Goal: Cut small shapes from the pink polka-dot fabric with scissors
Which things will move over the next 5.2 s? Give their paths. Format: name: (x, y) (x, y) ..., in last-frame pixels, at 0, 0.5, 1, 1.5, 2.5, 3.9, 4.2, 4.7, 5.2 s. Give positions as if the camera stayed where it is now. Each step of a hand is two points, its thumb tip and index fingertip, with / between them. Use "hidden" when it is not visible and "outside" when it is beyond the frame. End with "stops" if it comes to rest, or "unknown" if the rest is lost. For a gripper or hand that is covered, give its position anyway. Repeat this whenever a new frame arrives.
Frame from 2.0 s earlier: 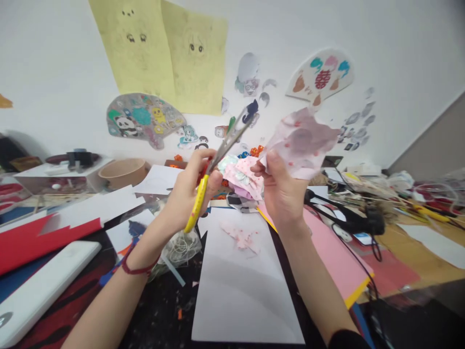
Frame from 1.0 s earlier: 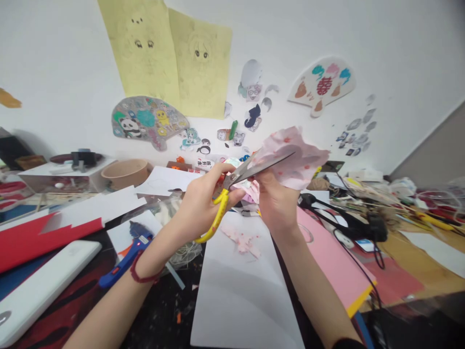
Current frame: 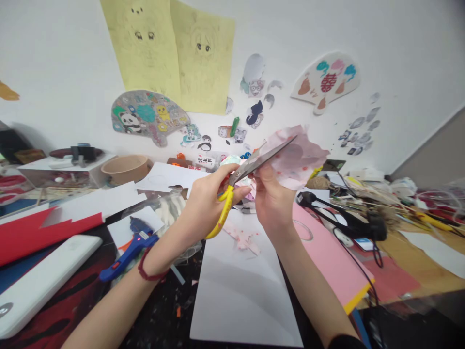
right hand: (260, 161)/(274, 145) (260, 161)/(273, 151) (261, 161)/(282, 144) (258, 162)/(270, 153) (261, 162)/(275, 146) (264, 162)/(277, 149) (260, 165)/(274, 150) (259, 162)/(280, 138) (264, 161)/(296, 136)

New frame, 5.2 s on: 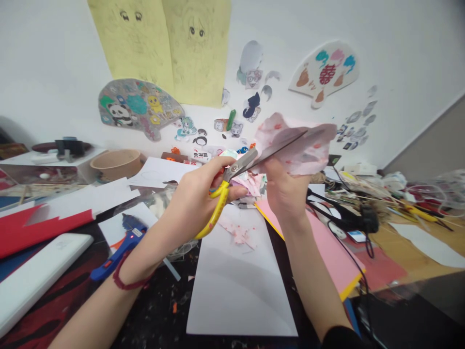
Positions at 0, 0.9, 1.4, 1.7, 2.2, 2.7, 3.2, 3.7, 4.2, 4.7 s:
right hand: (262, 154)/(296, 126) (261, 155)/(300, 123) (262, 154)/(309, 119) (262, 156)/(308, 124) (262, 158)/(306, 126) (258, 160)/(291, 129) (260, 160)/(307, 125) (260, 157)/(278, 147) (267, 154)/(279, 135) (263, 155)/(292, 133)

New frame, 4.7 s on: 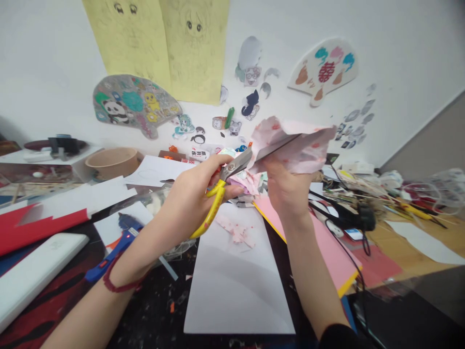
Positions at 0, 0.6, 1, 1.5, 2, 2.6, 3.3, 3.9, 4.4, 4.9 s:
pink polka-dot fabric piece: (293, 146) (295, 147) (297, 148) (296, 149) (299, 151) (302, 150) (299, 152) stops
left hand: (241, 183)/(233, 168) (242, 185)/(235, 168) (239, 186)/(234, 168) (234, 187)/(232, 166) (242, 188)/(236, 168) (240, 193)/(236, 170) (236, 192)/(233, 168) stops
right hand: (261, 153)/(290, 130) (264, 155)/(282, 145) (262, 160)/(291, 149) (258, 159)/(284, 147) (266, 158)/(290, 151) (267, 159)/(290, 152) (265, 168)/(286, 150) (263, 164)/(287, 148) (265, 164)/(291, 150) (259, 165)/(282, 146)

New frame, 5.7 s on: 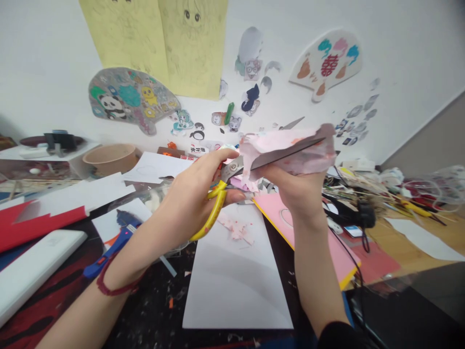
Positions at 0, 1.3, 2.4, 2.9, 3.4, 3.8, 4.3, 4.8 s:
scissors with yellow and red handles: (230, 170) (207, 160) (220, 168) (205, 155) (204, 154) (196, 148) (193, 144) (196, 147)
pink polka-dot fabric piece: (288, 152) (307, 134) (235, 190) (239, 174) (238, 178) (236, 183) (236, 179) (238, 180)
left hand: (242, 188)/(236, 160) (214, 165)/(221, 158) (229, 186)/(224, 168) (227, 177)/(214, 156) (224, 176)/(213, 156) (220, 170)/(209, 150) (229, 170)/(210, 145) (225, 175)/(214, 149)
right hand: (252, 162)/(268, 154) (284, 136)/(293, 133) (233, 185)/(237, 188) (240, 170)/(248, 178) (235, 175)/(248, 185) (230, 181)/(242, 188) (235, 174)/(242, 180) (233, 178)/(251, 188)

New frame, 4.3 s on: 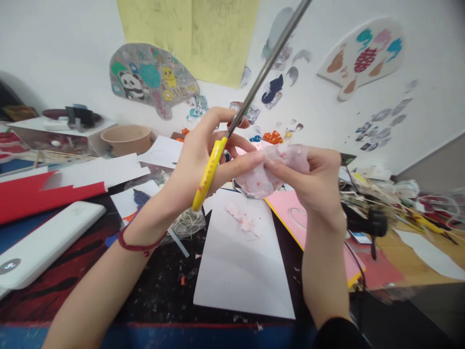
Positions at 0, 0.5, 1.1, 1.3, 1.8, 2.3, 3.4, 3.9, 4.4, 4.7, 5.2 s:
scissors with yellow and red handles: (232, 128) (233, 131) (234, 132) (231, 129) (266, 164) (260, 159) stops
pink polka-dot fabric piece: (270, 169) (271, 171) (271, 170) (268, 168) (317, 135) (329, 134) (300, 149) (301, 151) (304, 151) (308, 150) (308, 150)
left hand: (266, 159)/(247, 131) (259, 164)/(249, 135) (261, 162)/(250, 136) (257, 152)/(247, 134) (275, 178)/(262, 146) (272, 174)/(255, 148) (268, 170)/(254, 152) (265, 169)/(256, 157) (270, 170)/(258, 158) stops
right hand: (267, 164)/(272, 172) (265, 168)/(280, 180) (265, 166)/(276, 175) (264, 164)/(274, 171) (320, 129)/(321, 149) (339, 125)/(335, 150) (294, 145)/(299, 156) (296, 143)/(297, 161) (296, 145)/(296, 160) (301, 145)/(296, 150) (304, 146)/(299, 157)

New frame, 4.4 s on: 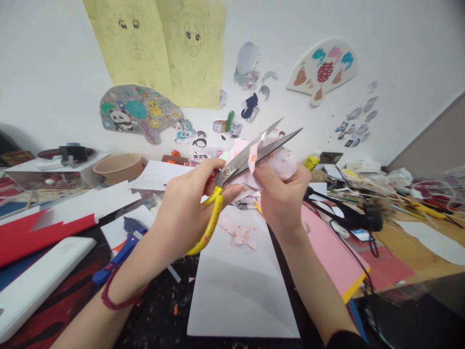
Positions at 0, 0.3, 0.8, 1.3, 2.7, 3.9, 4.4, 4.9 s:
scissors with yellow and red handles: (225, 174) (225, 174) (225, 175) (226, 178) (225, 178) (208, 164) (207, 161) (192, 149)
pink polka-dot fabric piece: (262, 165) (263, 164) (263, 164) (267, 167) (272, 170) (235, 183) (235, 184) (238, 178)
left hand: (237, 185)/(227, 174) (238, 184)/(227, 174) (235, 185)/(226, 176) (235, 189)/(226, 179) (237, 195)/(227, 169) (234, 184)/(221, 168) (223, 178)/(218, 164) (212, 160)/(200, 150)
right hand: (253, 161)/(257, 173) (255, 161)/(255, 165) (257, 161)/(258, 171) (261, 163)/(274, 180) (266, 162)/(271, 167) (229, 181)/(230, 178) (228, 183)/(237, 188) (231, 173)/(241, 179)

